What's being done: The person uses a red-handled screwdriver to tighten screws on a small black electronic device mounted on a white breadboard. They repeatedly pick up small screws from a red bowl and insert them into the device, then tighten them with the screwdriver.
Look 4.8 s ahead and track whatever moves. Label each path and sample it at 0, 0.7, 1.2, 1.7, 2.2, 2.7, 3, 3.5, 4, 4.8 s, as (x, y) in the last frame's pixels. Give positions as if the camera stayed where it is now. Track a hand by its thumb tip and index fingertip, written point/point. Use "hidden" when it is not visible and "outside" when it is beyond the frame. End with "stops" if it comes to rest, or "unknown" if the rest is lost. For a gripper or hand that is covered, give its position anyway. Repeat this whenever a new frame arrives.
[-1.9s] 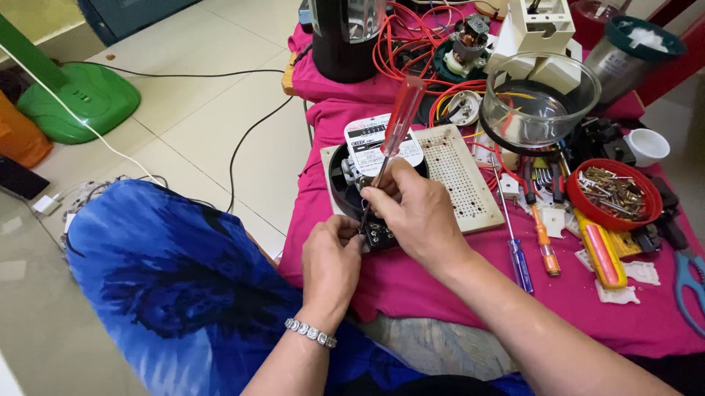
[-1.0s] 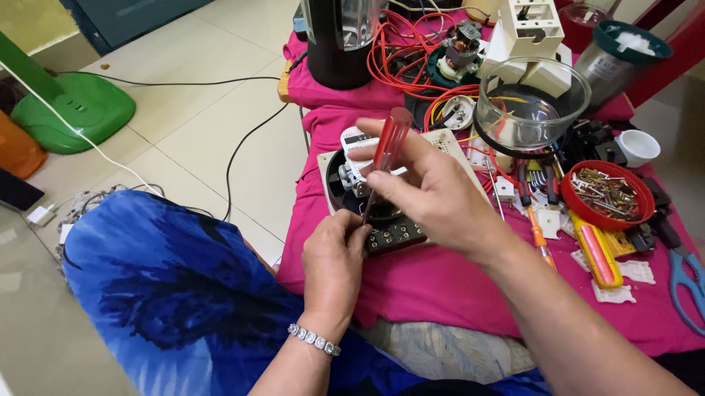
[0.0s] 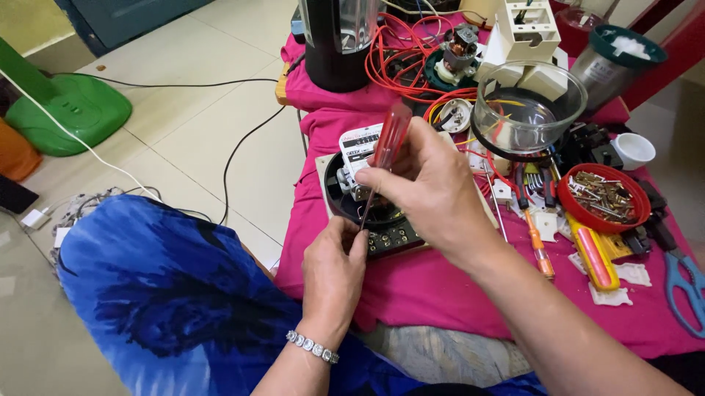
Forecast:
red-handled screwdriver: (383, 161) (383, 164) (379, 158) (374, 172) (390, 157) (389, 157) (379, 161) (388, 156) (399, 152) (399, 155)
left hand: (363, 238)/(356, 235) (362, 238)/(355, 238) (362, 238)/(356, 237) (364, 237)/(356, 241) (361, 238)/(358, 239) (358, 254)/(354, 236) (356, 253)/(356, 241) (355, 242)/(354, 239) (353, 237)/(352, 237) (357, 245)/(356, 238)
right hand: (365, 178)/(375, 156) (373, 182)/(363, 152) (369, 167)/(370, 156) (359, 188)/(368, 159) (386, 171)/(380, 117) (388, 173)/(384, 111) (382, 180)/(365, 119) (389, 176)/(379, 116) (400, 171)/(397, 107) (396, 177)/(393, 114)

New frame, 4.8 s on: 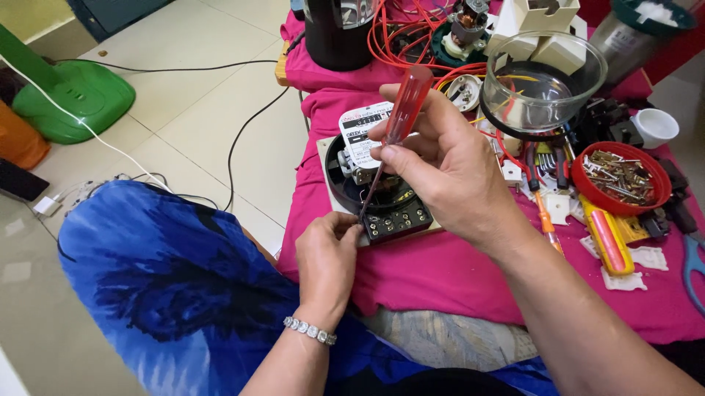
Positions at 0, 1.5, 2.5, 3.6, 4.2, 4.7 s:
red-handled screwdriver: (394, 136) (380, 145) (381, 144) (379, 142) (388, 133) (383, 147)
right hand: (392, 160)/(388, 92) (362, 163)/(384, 128) (377, 177)/(367, 135) (366, 171)/(367, 152) (374, 158)/(371, 137) (367, 176)/(353, 151)

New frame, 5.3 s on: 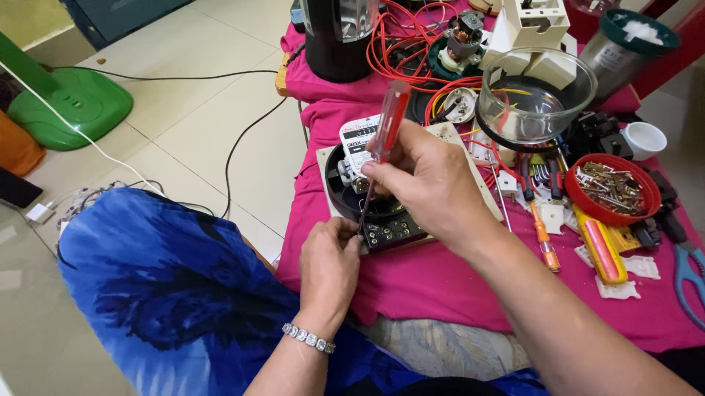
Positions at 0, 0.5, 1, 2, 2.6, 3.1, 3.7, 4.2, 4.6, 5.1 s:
red-handled screwdriver: (392, 157) (394, 156) (389, 153) (383, 154) (394, 157) (398, 158) (385, 155) (370, 162) (370, 164) (378, 154)
right hand: (371, 171)/(368, 152) (388, 172)/(364, 127) (374, 174)/(374, 153) (366, 184)/(369, 168) (381, 182)/(367, 152) (380, 184)/(362, 154) (373, 188)/(362, 166) (360, 193)/(359, 176) (371, 200)/(356, 187) (363, 188)/(371, 179)

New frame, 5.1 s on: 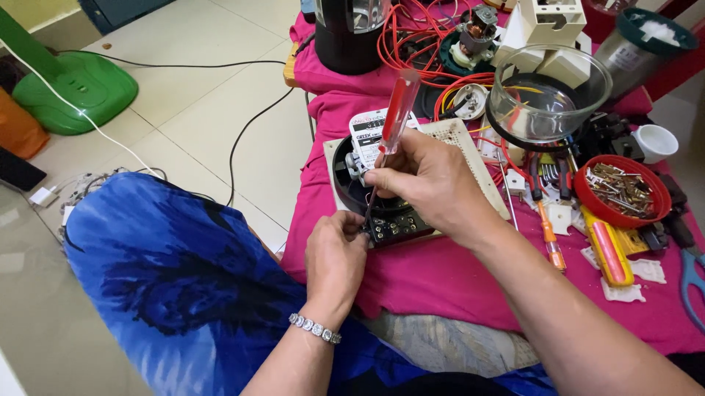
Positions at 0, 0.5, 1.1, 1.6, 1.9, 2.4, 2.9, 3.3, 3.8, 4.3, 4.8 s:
red-handled screwdriver: (389, 145) (383, 149) (387, 151) (404, 153) (404, 156) (389, 152) (408, 136) (475, 124) (461, 195) (460, 205) (460, 205)
right hand: (373, 180)/(381, 171) (371, 184)/(372, 172) (378, 187)/(367, 176) (392, 186)/(371, 164) (392, 188)/(373, 165) (372, 187)/(371, 177) (387, 178)/(387, 169) (450, 173)/(449, 163) (454, 199)/(464, 194) (493, 188)/(503, 175) (484, 191)/(497, 178)

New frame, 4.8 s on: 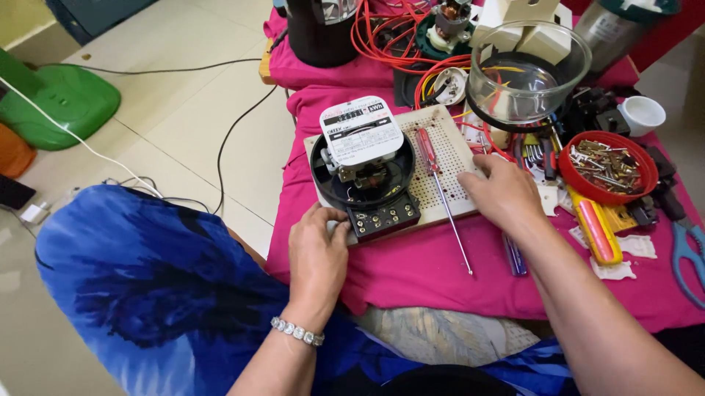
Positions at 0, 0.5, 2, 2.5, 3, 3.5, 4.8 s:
left hand: (347, 228)/(346, 221) (341, 218)/(340, 209) (337, 220)/(337, 212) (350, 192)/(346, 186) (477, 186)/(474, 190) (532, 244)/(532, 223) (518, 241)/(516, 210)
right hand: (463, 178)/(477, 164) (460, 196)/(479, 177) (462, 200)/(471, 177) (467, 199)/(476, 172) (484, 187)/(472, 191) (608, 175)/(613, 177) (621, 175)/(595, 159)

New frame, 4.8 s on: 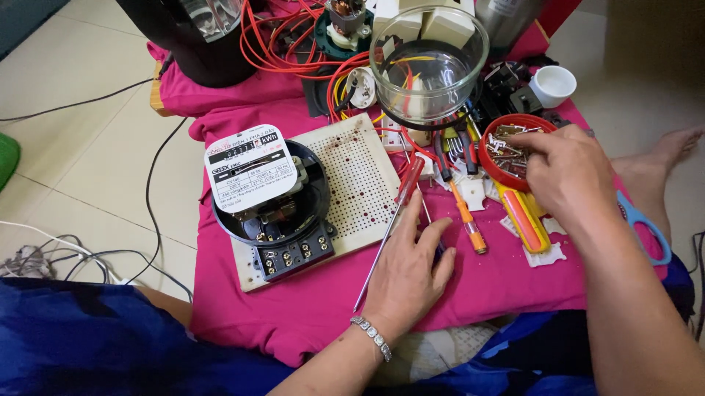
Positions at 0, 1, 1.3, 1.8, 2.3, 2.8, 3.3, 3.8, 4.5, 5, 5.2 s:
right hand: (543, 158)/(517, 143) (551, 154)/(520, 149) (536, 157)/(509, 152) (529, 157)/(514, 152) (547, 150)/(524, 138) (540, 152)/(510, 135) (553, 149)/(513, 135) (579, 152)/(549, 135) (614, 210)/(564, 138) (563, 141)/(542, 137) (555, 136)/(537, 131)

